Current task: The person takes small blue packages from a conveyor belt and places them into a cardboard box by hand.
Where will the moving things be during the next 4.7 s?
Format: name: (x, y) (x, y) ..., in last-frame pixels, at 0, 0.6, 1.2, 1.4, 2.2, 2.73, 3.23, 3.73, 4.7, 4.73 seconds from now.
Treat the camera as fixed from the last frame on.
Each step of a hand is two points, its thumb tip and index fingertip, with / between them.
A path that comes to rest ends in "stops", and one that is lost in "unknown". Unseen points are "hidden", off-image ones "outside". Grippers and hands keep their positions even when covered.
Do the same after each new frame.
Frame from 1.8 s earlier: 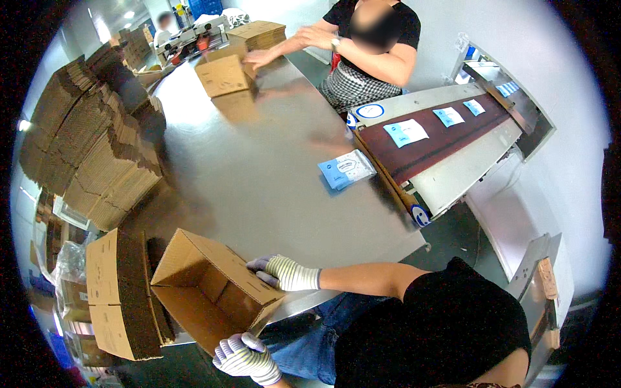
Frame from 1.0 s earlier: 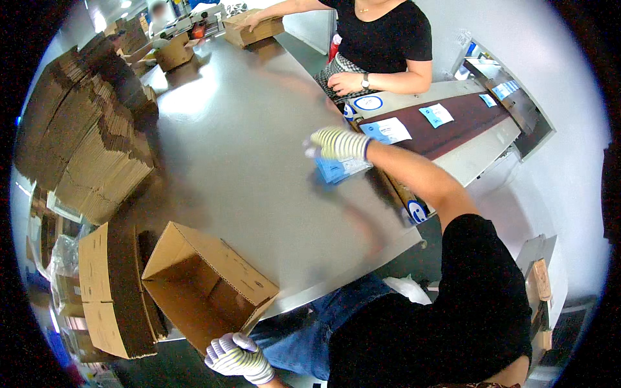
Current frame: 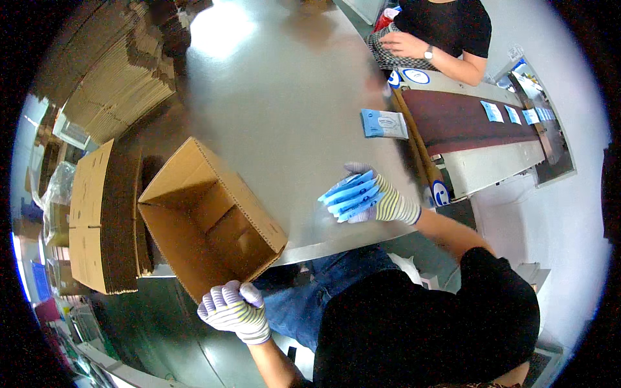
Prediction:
brown cardboard box: (211, 218) (215, 221) (209, 221) (210, 223) (210, 226) (215, 227) (214, 225) (215, 223) stops
bunch of blue packets: (351, 196) (233, 269) (250, 250) stops
bunch of blue packets: (384, 124) (384, 124) (384, 124) (384, 124) (384, 124) (384, 124) (378, 127) (346, 181) (227, 219) (227, 219)
left hand: (239, 279)/(237, 286) (286, 291)/(278, 287) (283, 276)/(269, 284) (282, 278)/(266, 284) (275, 278)/(263, 284) (277, 278)/(262, 281) (277, 278)/(261, 282) (282, 277)/(266, 279) (289, 284)/(274, 282) (286, 284)/(272, 282)
right hand: (345, 180)/(332, 195) (247, 255)/(223, 229) (282, 307)/(259, 267) (280, 316)/(255, 273) (300, 296)/(268, 260) (384, 99)/(385, 90) (385, 123)/(376, 114) (358, 198)/(350, 167) (311, 210)/(295, 180) (327, 184)/(316, 155)

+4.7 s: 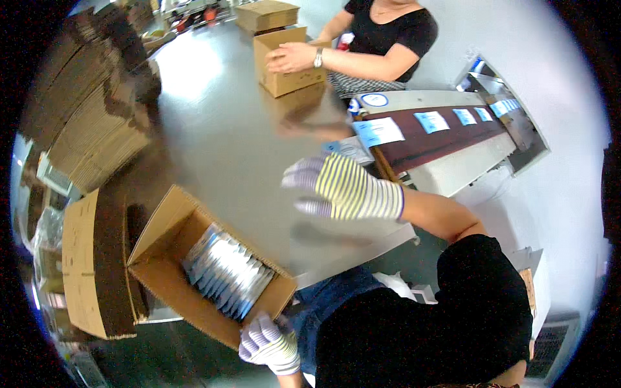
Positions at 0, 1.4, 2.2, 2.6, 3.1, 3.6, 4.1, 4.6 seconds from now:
brown cardboard box: (209, 264) (215, 256) (195, 269) (190, 273) (180, 281) (180, 148) (164, 41) (164, 41)
bunch of blue packets: (347, 150) (347, 150) (315, 226) (294, 188) (189, 244) hidden hidden hidden
left hand: (277, 314)/(263, 313) (266, 311)/(255, 311) (269, 310)/(256, 308) (280, 312)/(267, 308) (279, 315)/(266, 312) (239, 311)/(214, 303) (172, 320)/(154, 313) (116, 314)/(104, 305)
right hand: (299, 219)/(286, 195) (358, 130)/(357, 120) (321, 235)/(313, 234) (283, 234)/(259, 213) (271, 321)/(260, 299) (200, 166)/(196, 155) (239, 249)/(229, 227) (247, 252)/(239, 234)

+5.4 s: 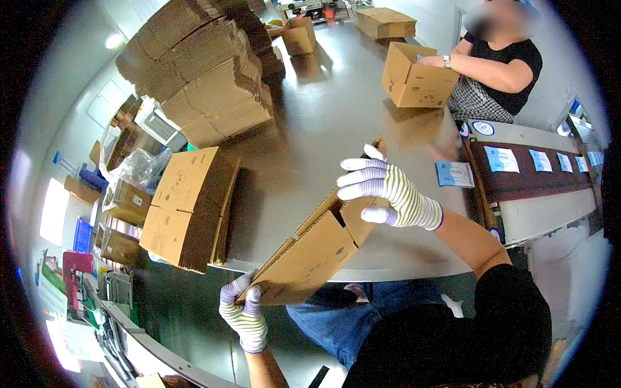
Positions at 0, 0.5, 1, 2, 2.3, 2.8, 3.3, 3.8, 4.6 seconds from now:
brown cardboard box: (312, 247) (352, 257) (343, 241) (315, 230) (308, 240) (317, 229) stops
left hand: (259, 287)/(246, 278) (371, 341)/(379, 298) (339, 273)/(337, 248) (326, 277)/(316, 262) (287, 290)/(284, 279) (319, 296)/(305, 287) (327, 285)/(312, 286) stops
right hand: (356, 218)/(344, 196) (374, 282)/(370, 272) (369, 244)/(352, 217) (312, 244)/(311, 197) (316, 279)/(308, 249) (330, 223)/(329, 213) (326, 218)/(320, 214) stops

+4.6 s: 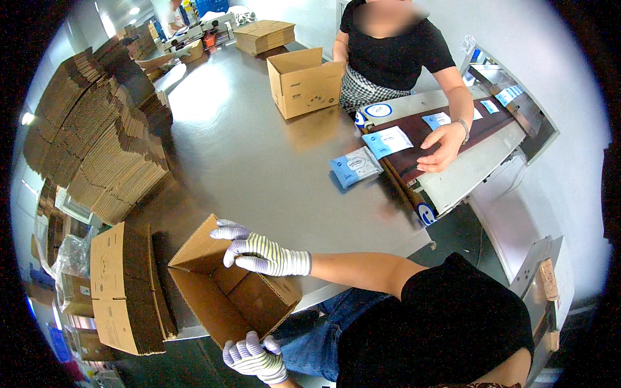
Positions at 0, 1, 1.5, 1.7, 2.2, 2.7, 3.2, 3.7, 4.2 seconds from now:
bunch of blue packets: hidden hidden (357, 167) (357, 167) (357, 167) (357, 167) (357, 167) (357, 167) (358, 186)
left hand: (269, 334)/(253, 336) (267, 334)/(255, 335) (267, 334)/(256, 335) (267, 333)/(257, 336) (264, 332)/(256, 334) (272, 323)/(258, 337) stops
right hand: (236, 267)/(233, 267) (238, 265)/(233, 267) (238, 264)/(233, 265) (237, 266)/(232, 266) (231, 267)/(227, 268) (233, 263)/(217, 247) (294, 241)/(289, 234) (351, 145)/(348, 137) (353, 190)/(359, 175)

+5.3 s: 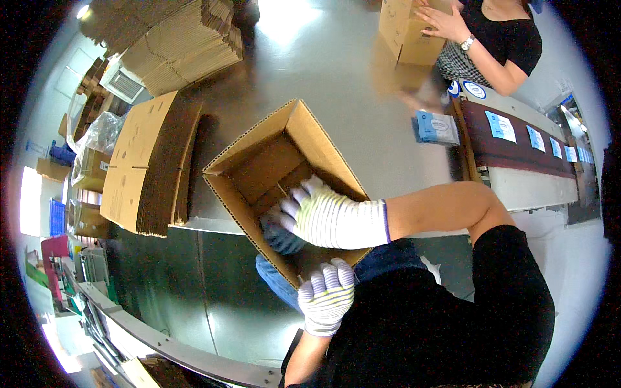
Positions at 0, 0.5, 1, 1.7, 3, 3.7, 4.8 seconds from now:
brown cardboard box: (286, 189) (269, 186) (270, 187) (267, 181) (276, 181) stops
bunch of blue packets: (283, 231) (304, 213) stops
bunch of blue packets: (437, 128) (437, 128) (437, 128) (437, 128) (283, 181) (287, 192) (287, 192)
left hand: (338, 269)/(331, 263) (324, 254)/(313, 248) (312, 249)/(305, 248) (314, 236)/(300, 237) (332, 257)/(326, 248) (317, 248)/(313, 240) (316, 248)/(311, 241)
right hand: (304, 228)/(289, 214) (325, 264)/(316, 240) (325, 246)/(314, 234) (440, 113)/(437, 100) (305, 236)/(280, 216) (440, 131)/(439, 117) (447, 110)/(447, 102)

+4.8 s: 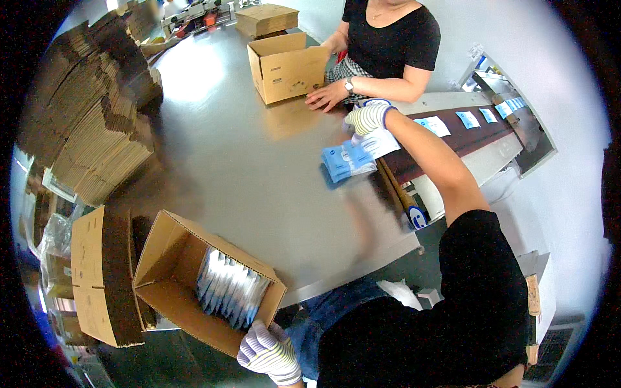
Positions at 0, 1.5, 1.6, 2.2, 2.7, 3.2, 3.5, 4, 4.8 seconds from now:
brown cardboard box: (209, 281) (207, 270) (207, 270) (199, 271) (203, 271) (203, 270) (200, 275) (200, 274) (193, 158)
bunch of blue packets: (348, 161) (193, 272) (194, 271) (197, 275) (199, 271) (192, 254) (191, 277) (193, 260) hidden
left hand: (265, 324)/(256, 322) (271, 321)/(259, 319) (271, 320)/(258, 318) (262, 315)/(249, 311) (266, 318)/(251, 312) (266, 316)/(252, 310) (264, 312)/(252, 309) (264, 317)/(252, 312) (224, 302)/(207, 284)
right hand: (354, 139)/(353, 129) (235, 267)/(208, 251) (235, 265)/(205, 246) (190, 264)/(193, 261) (206, 265)/(186, 260) (191, 271)/(195, 261) (175, 267)/(174, 263) (177, 271)/(178, 265) (205, 180)/(195, 158)

